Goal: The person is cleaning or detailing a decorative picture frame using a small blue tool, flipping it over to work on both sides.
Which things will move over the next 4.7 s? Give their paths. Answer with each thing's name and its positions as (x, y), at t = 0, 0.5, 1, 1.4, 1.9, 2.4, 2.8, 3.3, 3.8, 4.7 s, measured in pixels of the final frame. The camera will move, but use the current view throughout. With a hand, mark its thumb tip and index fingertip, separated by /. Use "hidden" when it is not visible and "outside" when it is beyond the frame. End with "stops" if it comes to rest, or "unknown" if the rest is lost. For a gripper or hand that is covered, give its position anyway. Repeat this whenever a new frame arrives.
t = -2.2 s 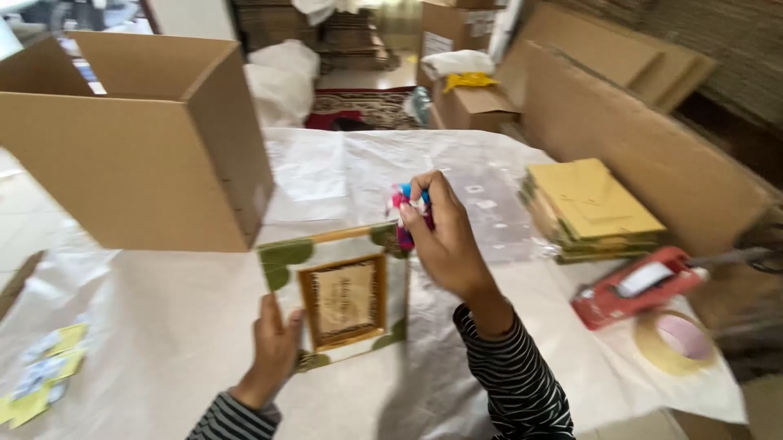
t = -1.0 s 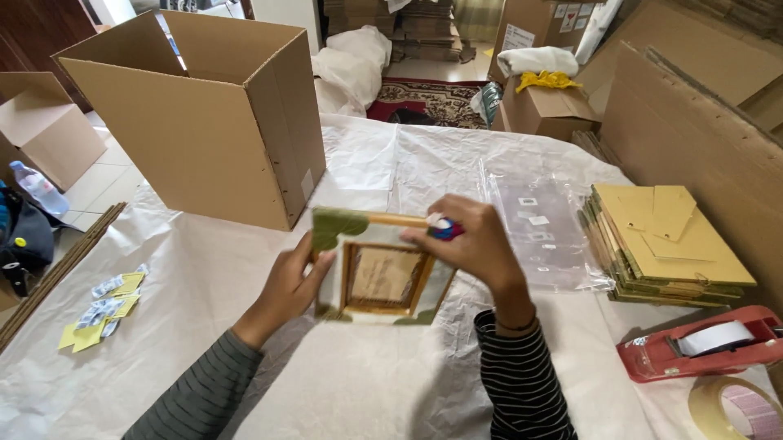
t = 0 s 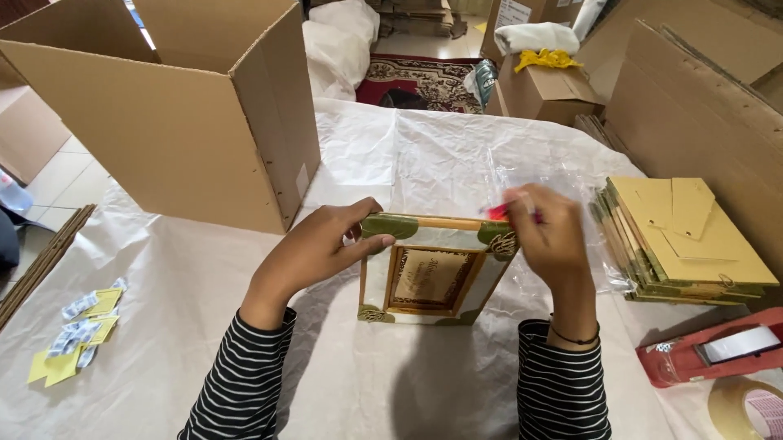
small blue, pink and white cloth: (504, 213) (433, 205) (511, 198) (411, 209) (464, 212) (408, 208) (464, 205) (402, 208) (427, 204) (420, 212)
left hand: (386, 244)/(382, 228) (382, 235)/(382, 222) (382, 233)/(380, 215) (385, 220)/(380, 212) stops
right hand: (504, 197)/(502, 221) (437, 219)/(426, 205) (501, 202)/(523, 185) (410, 229)/(412, 214) (461, 225)/(461, 213) (413, 226)/(409, 220) (468, 230)/(466, 223) (403, 234)/(393, 212) (421, 220)/(427, 209) (415, 220)/(417, 209)

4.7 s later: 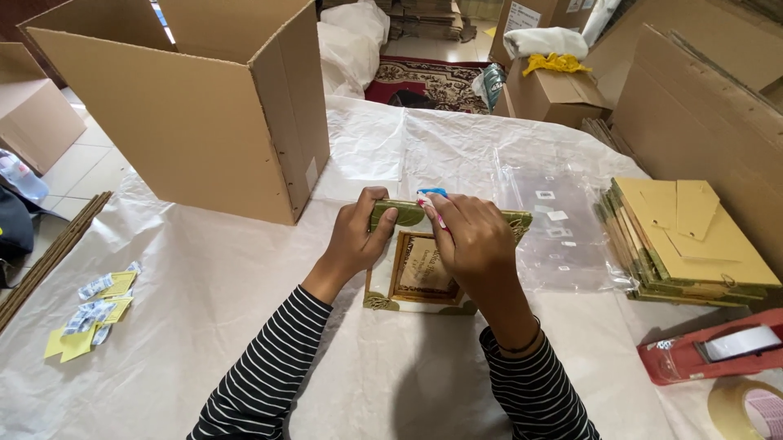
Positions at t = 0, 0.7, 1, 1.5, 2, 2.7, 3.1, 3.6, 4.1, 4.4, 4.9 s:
small blue, pink and white cloth: (431, 203) (477, 186) (427, 201) (498, 215) (438, 216) (494, 203) (433, 207) (479, 210) (435, 207) (460, 206) (464, 199)
right hand: (426, 211)/(428, 200) (477, 198)/(476, 184) (429, 221)/(424, 205) (496, 208)/(502, 208) (429, 219)/(438, 201) (485, 208)/(496, 187) (420, 223)/(424, 202) (471, 225)/(473, 209) (434, 222)/(426, 204) (457, 224)/(453, 208) (461, 218)/(455, 202)

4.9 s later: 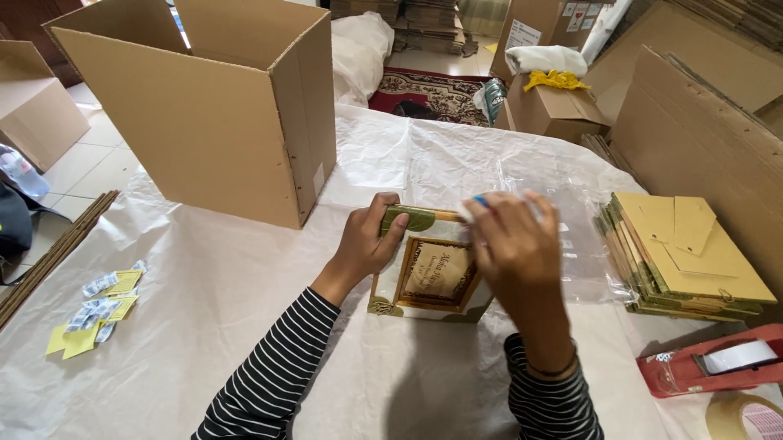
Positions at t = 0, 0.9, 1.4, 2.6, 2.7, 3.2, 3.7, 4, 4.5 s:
small blue, pink and white cloth: (475, 207) (496, 207) (466, 214) (497, 214) (485, 210) (451, 214) (480, 218) (490, 219) (505, 218)
right hand: (471, 224)/(465, 209) (487, 222)/(483, 209) (463, 222)/(460, 212) (496, 228)/(494, 211) (480, 227)/(479, 212) (448, 226)/(443, 211) (482, 229)/(478, 215) (492, 232)/(487, 215) (503, 230)/(501, 214)

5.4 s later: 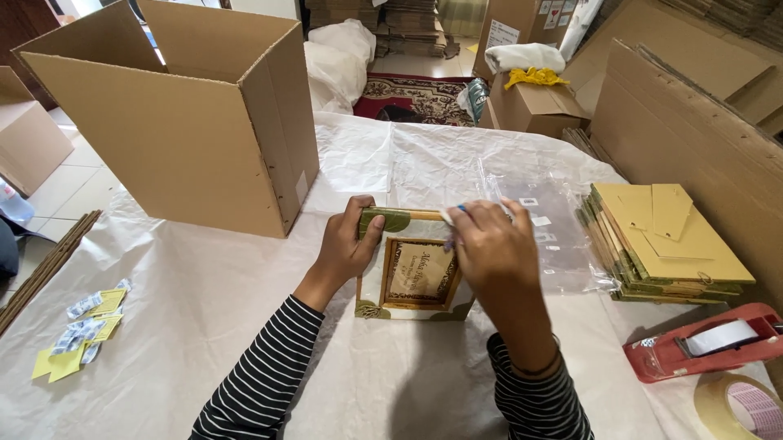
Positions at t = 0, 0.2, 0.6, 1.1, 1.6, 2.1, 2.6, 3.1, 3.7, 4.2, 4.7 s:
decorative picture frame with green leaf corners: (420, 266) (422, 266) (419, 268) (414, 269) (420, 267) (419, 265) (418, 265) (418, 260) (417, 265) (416, 259) (403, 242)
small blue, pink and white cloth: (453, 216) (483, 211) (409, 222) (434, 226) (414, 238) (450, 241) (476, 248) (461, 248) (435, 234) (389, 247) (382, 289)
left hand: (379, 218)/(377, 212) (378, 218)/(376, 212) (389, 226)/(378, 214) (396, 235)/(380, 215) (387, 234)/(377, 217) (376, 229)/(368, 219) (382, 253)/(372, 211) (398, 231)/(399, 226) (398, 192)/(390, 222) (385, 189)/(378, 214) (360, 171)/(357, 201)
right hand: (453, 231)/(450, 218) (484, 226)/(484, 213) (412, 235)/(408, 225) (431, 234)/(433, 228) (417, 245)/(415, 243) (457, 246)/(461, 247) (463, 252)/(469, 253) (454, 251)/(452, 244) (427, 246)/(421, 238) (390, 260)/(386, 263) (391, 304)/(391, 305)

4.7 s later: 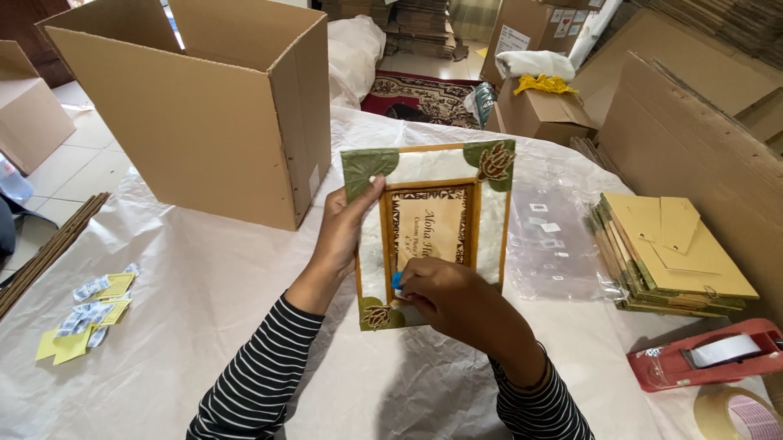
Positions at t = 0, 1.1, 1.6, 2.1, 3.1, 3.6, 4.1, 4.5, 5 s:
decorative picture frame with green leaf corners: (431, 238) (431, 248) (436, 256) (427, 245) (391, 188) (401, 206) (409, 204) (422, 218) (402, 270)
small blue, pink and white cloth: (400, 285) (455, 218) (412, 246) (416, 282) (449, 259) (467, 267) (481, 221) (475, 214) (444, 231)
left hand: (392, 165)/(387, 195) (410, 180)/(407, 203) (416, 195)/(422, 202) (402, 185)/(402, 205) (298, 148)/(316, 151) (339, 153)/(341, 162) (341, 159)/(338, 187) (364, 181)/(358, 160) (342, 196)/(358, 206)
right hand: (408, 299)/(408, 300) (457, 224)/(453, 219) (413, 252)/(411, 253) (417, 293)/(415, 292) (439, 271)/(438, 262) (461, 280)/(465, 265) (468, 213)/(479, 213) (475, 194)/(481, 203) (427, 222)/(429, 219)

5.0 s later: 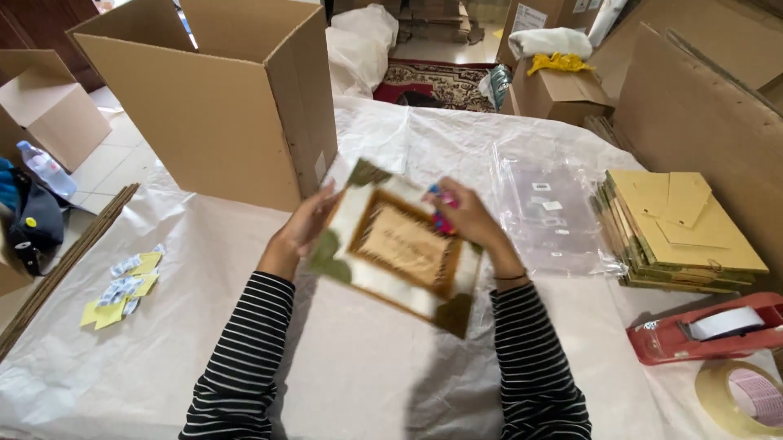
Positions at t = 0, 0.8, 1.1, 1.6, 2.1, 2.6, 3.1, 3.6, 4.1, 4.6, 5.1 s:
decorative picture frame with green leaf corners: (401, 248) (377, 286) (379, 287) (378, 279) stops
small blue, pink and white cloth: (442, 210) (444, 233) (451, 294) (439, 276) (435, 282) (437, 298) (434, 268) (420, 304) (433, 276) (437, 287) (440, 296)
left hand: (341, 179)/(361, 190) (339, 232)/(344, 231) (335, 226)/(346, 230) (335, 223)/(345, 230) (334, 218)/(345, 230) stops
right hand: (424, 202)/(428, 200) (430, 244)/(436, 232) (441, 298)/(442, 284) (437, 278)/(434, 272) (436, 288)/(432, 283) (430, 304)/(429, 299) (436, 273)/(434, 267) (419, 307)/(427, 311) (435, 281)/(427, 275) (432, 292)/(433, 287) (435, 300)/(430, 295)

